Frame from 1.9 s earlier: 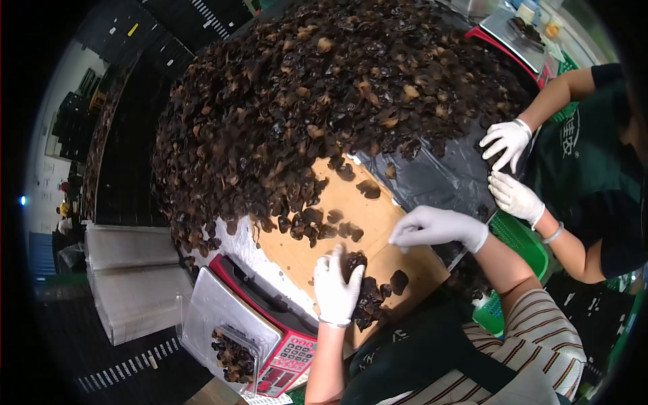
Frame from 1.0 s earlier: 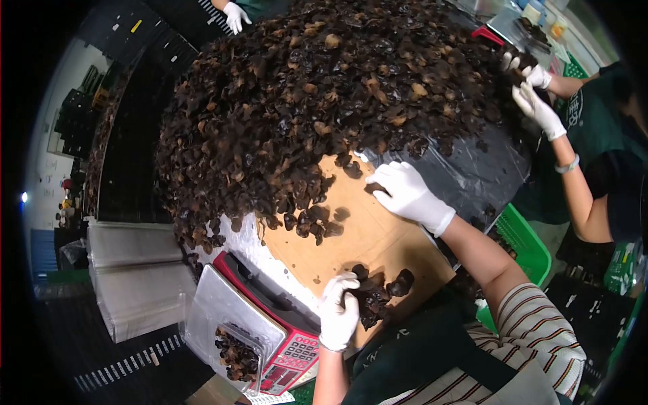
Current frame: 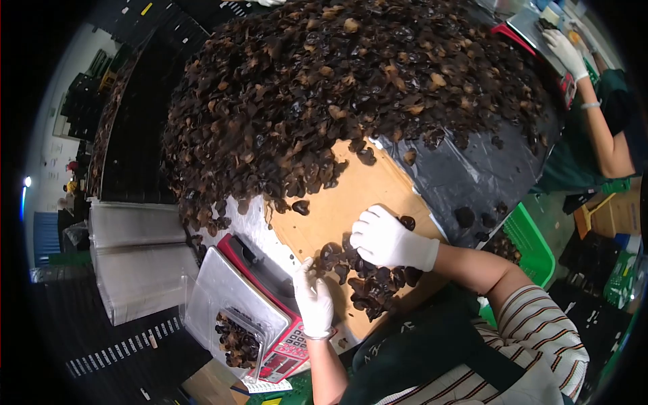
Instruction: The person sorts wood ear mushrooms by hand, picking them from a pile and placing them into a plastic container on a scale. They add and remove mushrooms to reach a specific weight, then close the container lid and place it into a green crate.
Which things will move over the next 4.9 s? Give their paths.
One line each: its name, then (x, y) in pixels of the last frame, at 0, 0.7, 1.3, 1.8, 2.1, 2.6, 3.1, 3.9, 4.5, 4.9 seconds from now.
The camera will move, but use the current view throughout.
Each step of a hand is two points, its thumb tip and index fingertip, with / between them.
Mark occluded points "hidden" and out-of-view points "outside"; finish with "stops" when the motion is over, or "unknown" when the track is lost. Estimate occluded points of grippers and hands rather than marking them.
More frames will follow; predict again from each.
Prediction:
clear plastic clamshell container: (231, 332) (231, 332) (231, 332) (231, 332) (231, 332) (231, 332) (231, 332) (231, 332) (232, 326) (220, 348)
large handful of wood ear mushrooms: (369, 280) (375, 283) (375, 283) (375, 283) (375, 288) (370, 290) (375, 290) (355, 308) (243, 329) (233, 357)
left hand: (315, 283)/(308, 260) (333, 276)/(325, 255) (338, 275)/(330, 265) (342, 278)/(335, 265) (347, 287)/(341, 273) (366, 301)/(341, 272) (379, 308)/(365, 285) (369, 296)/(359, 288) (225, 347)/(221, 337) (202, 378)/(200, 350)
right hand: (359, 249)/(360, 243) (444, 261)/(443, 254) (433, 268)/(425, 269) (407, 251)/(397, 239) (393, 295)/(372, 266) (378, 297)/(364, 295) (396, 313)/(380, 299) (369, 247)/(359, 233) (270, 281)/(260, 283) (241, 362)/(212, 346)

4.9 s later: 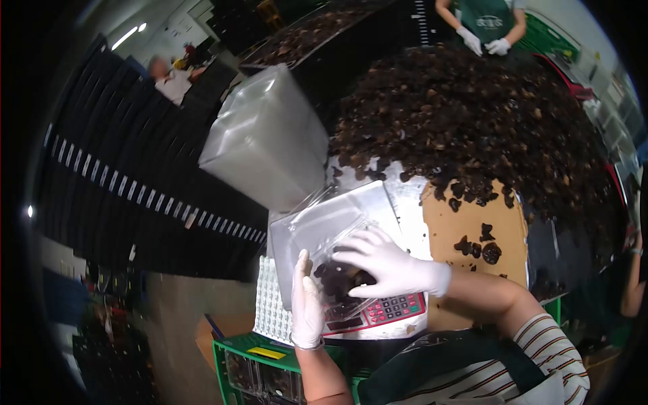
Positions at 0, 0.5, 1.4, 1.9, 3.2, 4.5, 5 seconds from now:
clear plastic clamshell container: (334, 263) (339, 265) (344, 258) (344, 258) (357, 275) (263, 380) (257, 377)
large handful of wood ear mushrooms: (344, 278) (346, 273) (353, 269) (353, 269) (356, 275) (264, 383) hidden
left hand: (302, 277)/(301, 253) (314, 284)/(318, 270) (289, 291)/(288, 277) (265, 297)/(266, 284) (327, 315)/(322, 307) (241, 389)/(239, 371) (241, 363)/(232, 358)
right hand: (354, 286)/(339, 254) (353, 290)/(342, 286) (464, 284)/(462, 282) (497, 306)/(499, 294) (404, 280)/(401, 269) (384, 358)/(370, 349) (397, 336)/(387, 328)

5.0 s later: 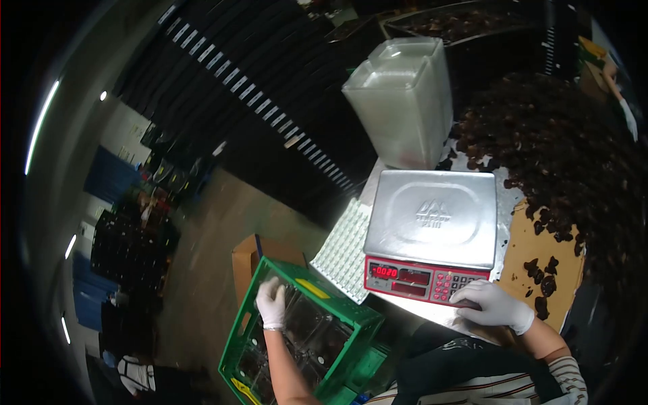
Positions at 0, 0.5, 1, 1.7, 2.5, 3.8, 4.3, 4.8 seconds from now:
clear plastic clamshell container: hidden hidden (343, 57) (432, 228) (448, 233) stops
left hand: (284, 287)/(278, 280) (352, 76)/(348, 73) (327, 58)/(323, 61) (411, 241)/(394, 220) (529, 300)/(537, 283) (510, 317)/(520, 287) (513, 293)/(523, 278) (536, 256)/(536, 255)
right hand: (459, 314)/(453, 304) (509, 312)/(508, 298) (534, 316)/(533, 309) (553, 228)/(562, 211) (556, 304)/(560, 296) (565, 326)/(566, 317) (535, 320)/(548, 296) (537, 317)/(546, 294)

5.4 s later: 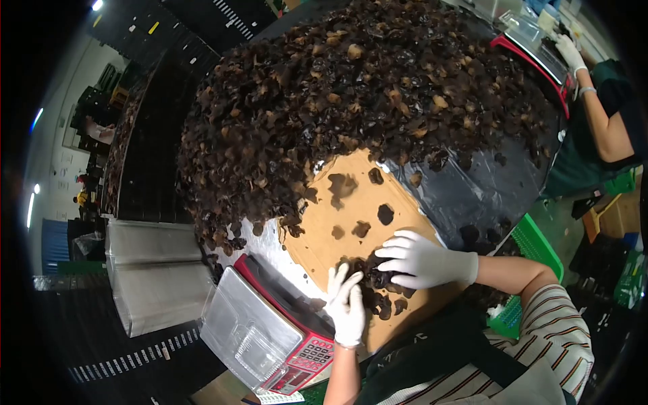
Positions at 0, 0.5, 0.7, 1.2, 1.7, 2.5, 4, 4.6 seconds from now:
handful of wood ear mushrooms: hidden hidden hidden (383, 312) (383, 312) (383, 312) (378, 300) (423, 281)
left hand: (353, 284)/(356, 272) (320, 271)/(313, 256) (350, 287)/(347, 273) (341, 285)/(331, 273) (359, 307)/(359, 301) (324, 272)/(328, 266) (343, 310)/(333, 299) (349, 308)/(352, 298)
right hand: (392, 273)/(379, 261) (367, 284)/(354, 272) (397, 277)/(386, 268) (390, 249)/(384, 240) (380, 259)/(378, 252) (416, 285)/(409, 285) (397, 310)/(384, 292) (413, 249)/(402, 261)

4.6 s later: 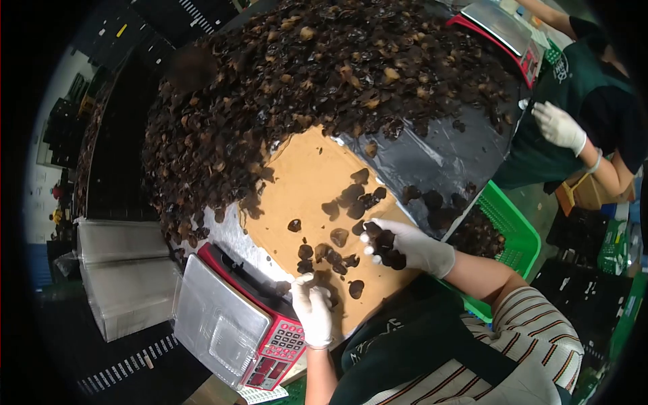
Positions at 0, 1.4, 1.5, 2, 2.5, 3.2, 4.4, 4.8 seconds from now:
handful of wood ear mushrooms: (385, 246) (334, 287) (336, 287) (350, 298) (216, 371) (230, 355) stops
left hand: (315, 287)/(316, 275) (324, 290)/(325, 276) (326, 290)/(326, 276) (335, 285)/(344, 275) (206, 374)/(204, 367) (299, 273)/(291, 260) (295, 243)/(297, 235) (372, 268)/(366, 257)
right hand: (373, 217)/(363, 230) (363, 249)/(369, 194) (360, 249)/(368, 190) (349, 296)/(337, 282) (395, 242)/(389, 221) (425, 229)/(422, 218) (387, 199)/(382, 193) (387, 234)/(391, 227)

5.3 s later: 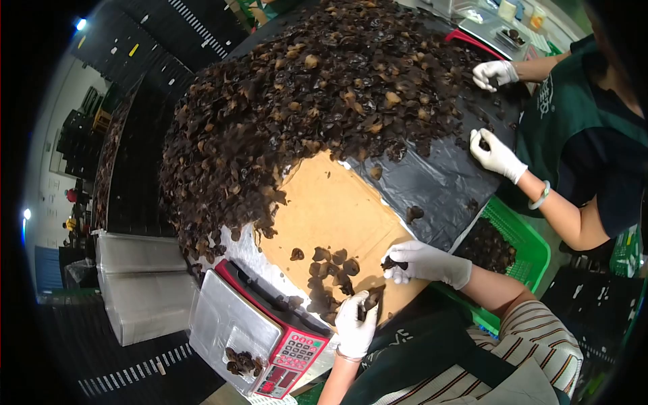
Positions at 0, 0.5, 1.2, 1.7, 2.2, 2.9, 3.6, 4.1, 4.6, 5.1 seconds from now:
small handful of wood ear mushrooms: (370, 302) (370, 317) (355, 324) (356, 325) (240, 365) (241, 363) (241, 363) (241, 363) (241, 363) hidden
small handful of wood ear mushrooms: hidden hidden hidden (327, 287) (327, 287) (338, 277) (351, 280) (364, 298) (356, 311) (239, 361)
dark wood ear mushroom pieces: (395, 264) (397, 272) (397, 272) (396, 268) (395, 264) (396, 267) (412, 270) (398, 271) (358, 306) (241, 363)
left hand: (373, 305)/(365, 295) (345, 303)/(363, 297) (341, 313)/(350, 305) (345, 316)/(349, 301) (246, 362)/(239, 356) (332, 277)/(332, 264) (356, 282)/(351, 267) (357, 299)/(361, 282) (331, 301)/(349, 291) (224, 359)/(212, 351)
right hand: (391, 256)/(385, 267) (365, 321)/(354, 311) (351, 310)/(344, 306) (346, 278)/(338, 276) (376, 276)/(368, 266) (390, 258)/(380, 258) (407, 282)/(409, 270) (392, 270)/(388, 270) (362, 290)/(348, 292) (325, 282)/(311, 281)

